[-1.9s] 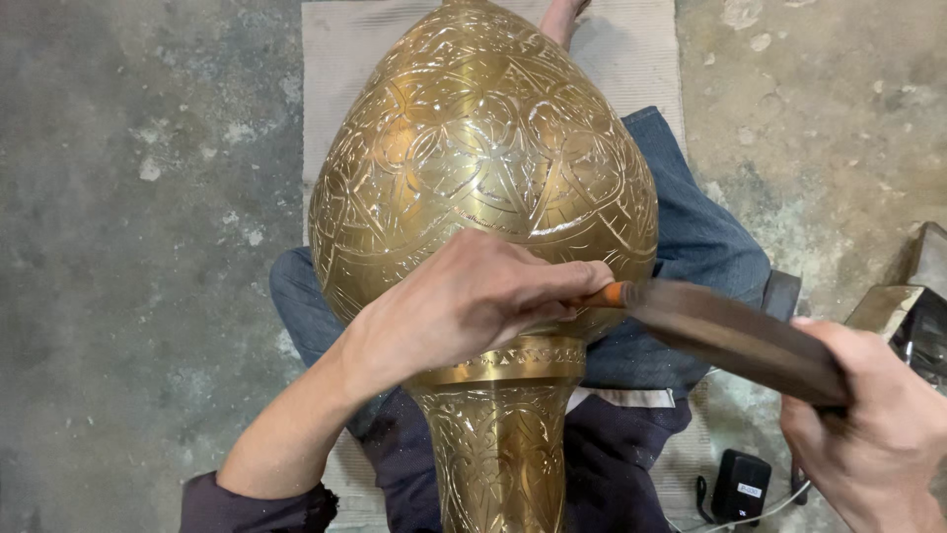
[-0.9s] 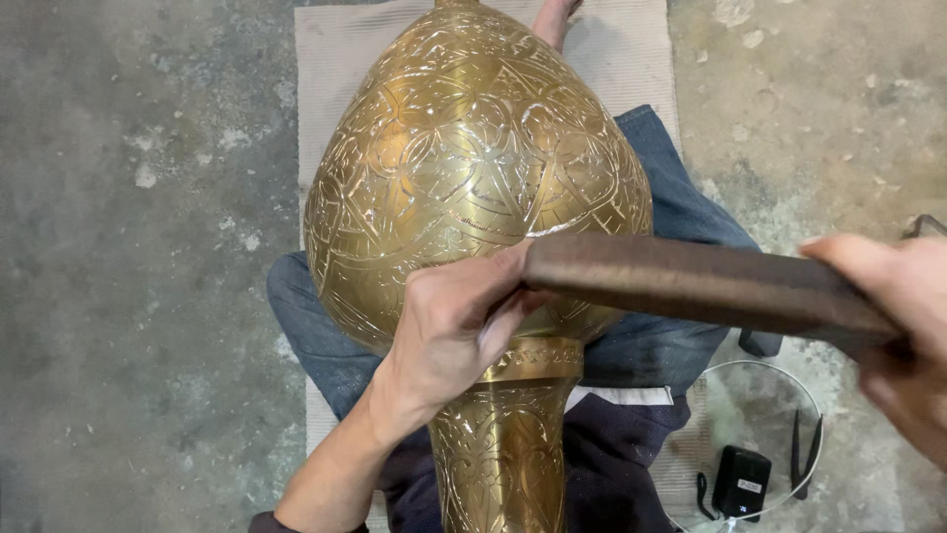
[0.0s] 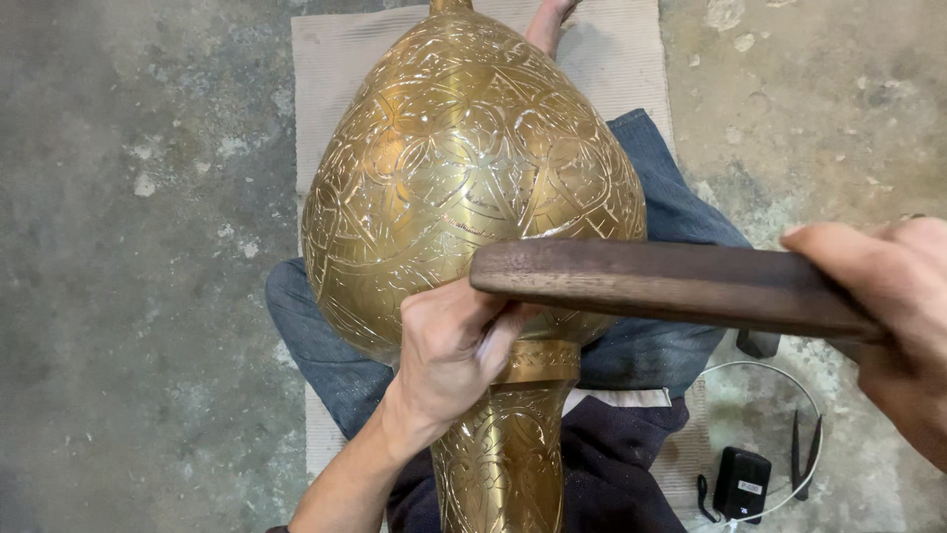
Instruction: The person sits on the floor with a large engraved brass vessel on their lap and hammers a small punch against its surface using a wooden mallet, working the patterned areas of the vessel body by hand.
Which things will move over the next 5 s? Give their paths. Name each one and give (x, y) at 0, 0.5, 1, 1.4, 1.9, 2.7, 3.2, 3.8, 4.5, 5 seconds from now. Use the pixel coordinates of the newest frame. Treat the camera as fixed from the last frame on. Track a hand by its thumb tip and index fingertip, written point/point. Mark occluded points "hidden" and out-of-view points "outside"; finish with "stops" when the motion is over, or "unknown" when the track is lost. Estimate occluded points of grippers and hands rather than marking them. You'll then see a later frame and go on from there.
small orange metal punch: hidden (511, 287) (556, 272) (554, 279) (577, 288) (591, 297) (561, 261) (546, 272) (578, 297) hidden
dark flat wooden mallet: (684, 284) (717, 293) (728, 277) (739, 299) (719, 335) (691, 360) (695, 356) (725, 302) (776, 327) (625, 290)
left hand: (522, 301)/(523, 298) (527, 294)/(530, 265) (558, 295)/(570, 262) (546, 297)/(559, 274) (569, 312)/(583, 292) (578, 327)/(596, 303) (555, 300)/(587, 275) (534, 299)/(560, 265) (559, 322)/(586, 302) (492, 298)/(491, 297)
right hand: (837, 306)/(800, 235) (833, 330)/(801, 263) (779, 335)/(767, 275) (790, 360)/(787, 284) (785, 366)/(803, 320) (690, 384)/(716, 364) (659, 389)/(688, 363) (776, 336)/(788, 267) (739, 332)/(757, 284) (842, 306)/(748, 230)

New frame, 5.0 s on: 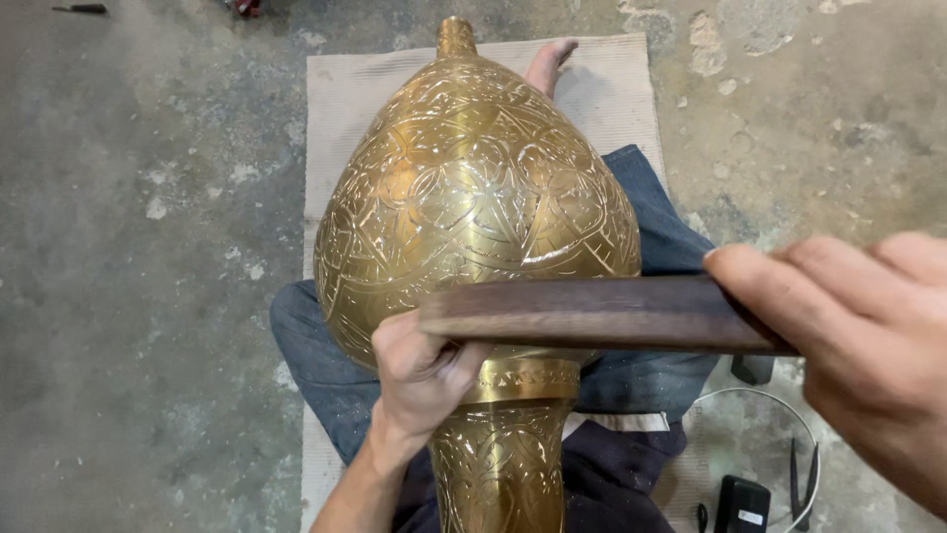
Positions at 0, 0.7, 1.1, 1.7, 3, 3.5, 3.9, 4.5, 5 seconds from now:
small orange metal punch: hidden hidden hidden (534, 295) hidden hidden hidden (505, 309) hidden
dark flat wooden mallet: (621, 314) (600, 312) (583, 337) (678, 291) (655, 334) (644, 381) (653, 367) (683, 306) (704, 349)
left hand: (493, 321)/(492, 319) (499, 337)/(497, 319) (480, 342)/(484, 327) (532, 320)/(548, 277) (518, 319)/(511, 304) (518, 349)/(513, 324) (511, 329)/(514, 315) (525, 316)/(524, 288) (507, 320)/(546, 292)
right hand: (828, 330)/(736, 257) (780, 320)/(712, 237) (747, 336)/(656, 253) (754, 340)/(728, 281) (840, 368)/(759, 290) (813, 370)/(733, 295) (822, 362)/(748, 289) (772, 348)/(739, 276) (772, 374)/(765, 302)

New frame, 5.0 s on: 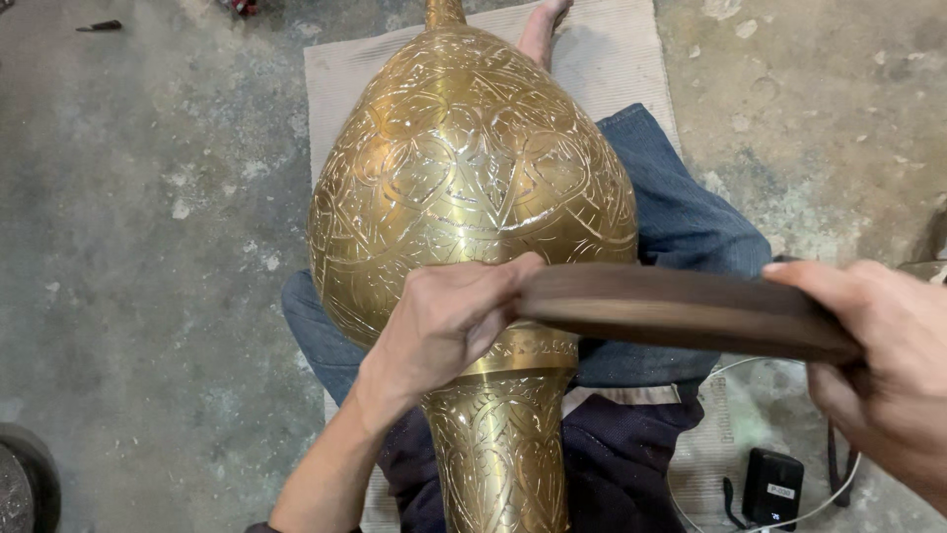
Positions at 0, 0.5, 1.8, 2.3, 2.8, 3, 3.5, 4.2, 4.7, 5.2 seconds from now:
small orange metal punch: hidden hidden (413, 251) (281, 222) (311, 200) (325, 196) (312, 211) (293, 232) (415, 120) (597, 39)
dark flat wooden mallet: (692, 311) (704, 346) (776, 301) (600, 397) stops
left hand: (503, 294)/(539, 263) (565, 304)/(602, 291) (437, 258)/(447, 250) (298, 215)/(293, 213) (327, 186)/(329, 179) (340, 168)/(364, 177) (348, 205)/(374, 196) (301, 215)/(310, 217) (428, 136)/(451, 118) (606, 147)/(531, 12)
right hand: (795, 338)/(783, 260) (719, 372)/(744, 345) (720, 367)/(745, 342) (632, 278)/(634, 257) (580, 185)/(567, 174) (576, 195)/(563, 185) (601, 184)/(580, 179) (689, 271)/(681, 269) (656, 223)/(658, 200) (577, 92)/(572, 70)

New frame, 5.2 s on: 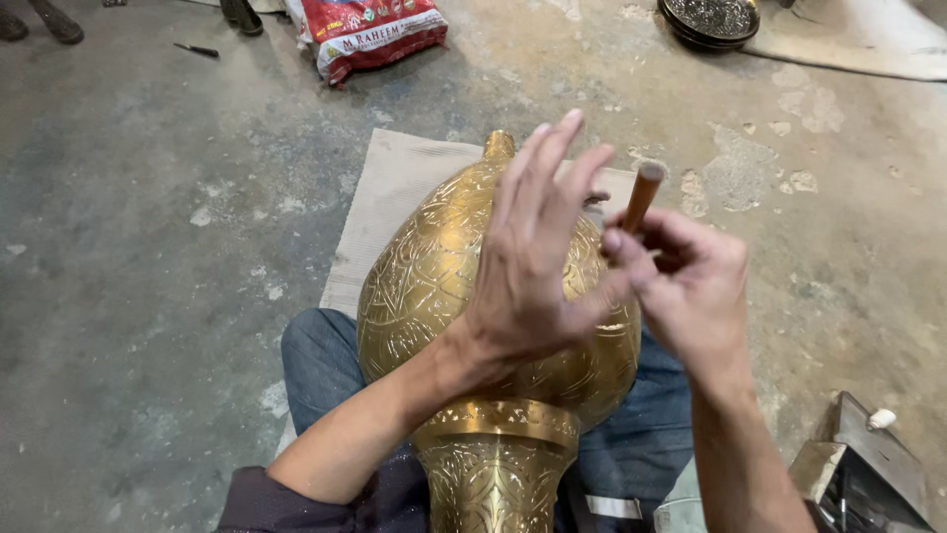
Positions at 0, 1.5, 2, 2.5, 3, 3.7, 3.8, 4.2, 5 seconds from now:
small orange metal punch: (638, 204) (678, 131) (628, 250) (654, 87) (455, 38) (506, 281) (508, 281) (524, 297) (537, 306)
dark flat wooden mallet: (576, 499) (576, 499) (576, 499) (576, 499) (576, 499) (589, 515) (608, 511) (752, 422) (684, 282)
left hand: (651, 277)/(619, 176) outside (673, 277)/(641, 246) (667, 50)/(638, 65) (475, 30)/(480, 56) (527, 306)/(518, 276) (528, 307)/(516, 278) (544, 313)/(534, 272) (548, 325)/(544, 286)
right hand: (615, 234)/(613, 218) (640, 123)/(660, 121) (627, 274)/(626, 254) (337, 336)/(314, 316) outside (563, 508)/(585, 478) (600, 502)/(613, 490) (694, 478)/(694, 463) (765, 321)/(772, 278)

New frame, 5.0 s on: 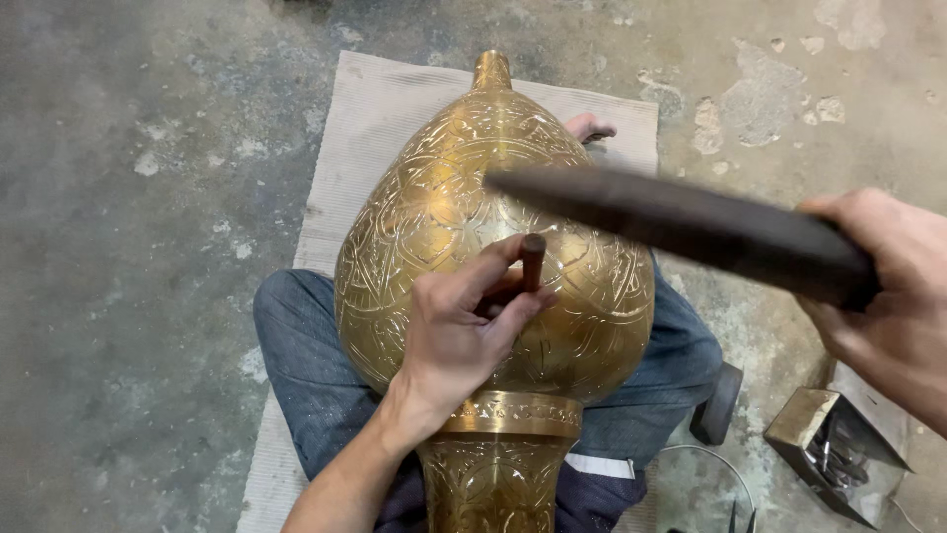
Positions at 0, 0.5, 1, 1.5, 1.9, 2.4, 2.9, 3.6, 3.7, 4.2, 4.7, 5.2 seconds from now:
small orange metal punch: (531, 268) (587, 284) (594, 309) (595, 308) (595, 285) (520, 283) (513, 262) (529, 266) (530, 271) (575, 279) (587, 311) (567, 283)
dark flat wooden mallet: (692, 234) (785, 298) (693, 374) (757, 357) (744, 326) (691, 251) (702, 230) (700, 133) (677, 233) (695, 337) (754, 358) (787, 322)
left hand: (543, 289)/(539, 245) (578, 320)/(610, 284) (574, 329)/(618, 305) (575, 332)/(620, 311) (581, 318)/(618, 275) (541, 295)/(534, 266) (539, 278)/(525, 260) (544, 289)/(536, 274) (540, 287)/(530, 276) (564, 313)/(598, 259) (565, 332)/(600, 311) (559, 315)/(579, 278)
right hand: (780, 282)/(796, 235) (760, 388)/(782, 344) (707, 418)/(735, 387) (725, 386)/(749, 369) (767, 368)/(782, 331) (816, 306)/(802, 238) (820, 264)/(806, 240) (793, 246)/(776, 199) (806, 274)/(788, 226) (706, 391)/(733, 357) (748, 402)/(780, 385) (800, 373)/(828, 321)

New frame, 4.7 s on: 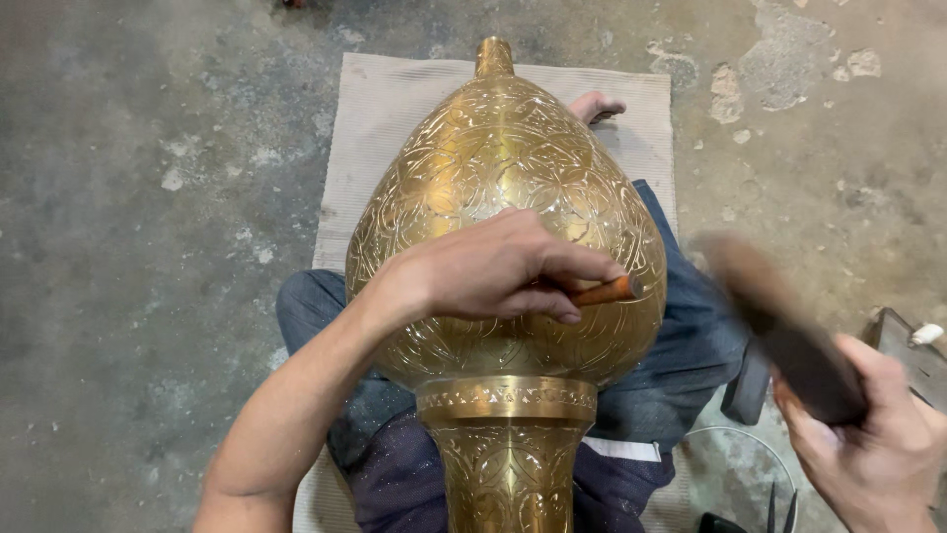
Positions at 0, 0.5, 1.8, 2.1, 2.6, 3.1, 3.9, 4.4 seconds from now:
small orange metal punch: (601, 293) (577, 266) (533, 261) (542, 271) (595, 291) (621, 339) (613, 367) (566, 274)
dark flat wooden mallet: (786, 333) (819, 293) (723, 278) (760, 238) (745, 353) (830, 458) (804, 485) (684, 354)
left hand: (579, 316)/(614, 292) (571, 299)/(589, 260) (547, 292)/(547, 249) (543, 297)/(548, 249) (579, 325)/(610, 286) (603, 356)/(622, 348) (580, 376)/(602, 372) (566, 306)/(581, 251)
right hand: (781, 380)/(815, 360) (835, 346)/(864, 289) (820, 327)/(809, 268) (831, 321)/(827, 279) (802, 416)/(827, 380) (716, 462)/(750, 452) (683, 460)/(738, 443) (718, 412)/(746, 373)

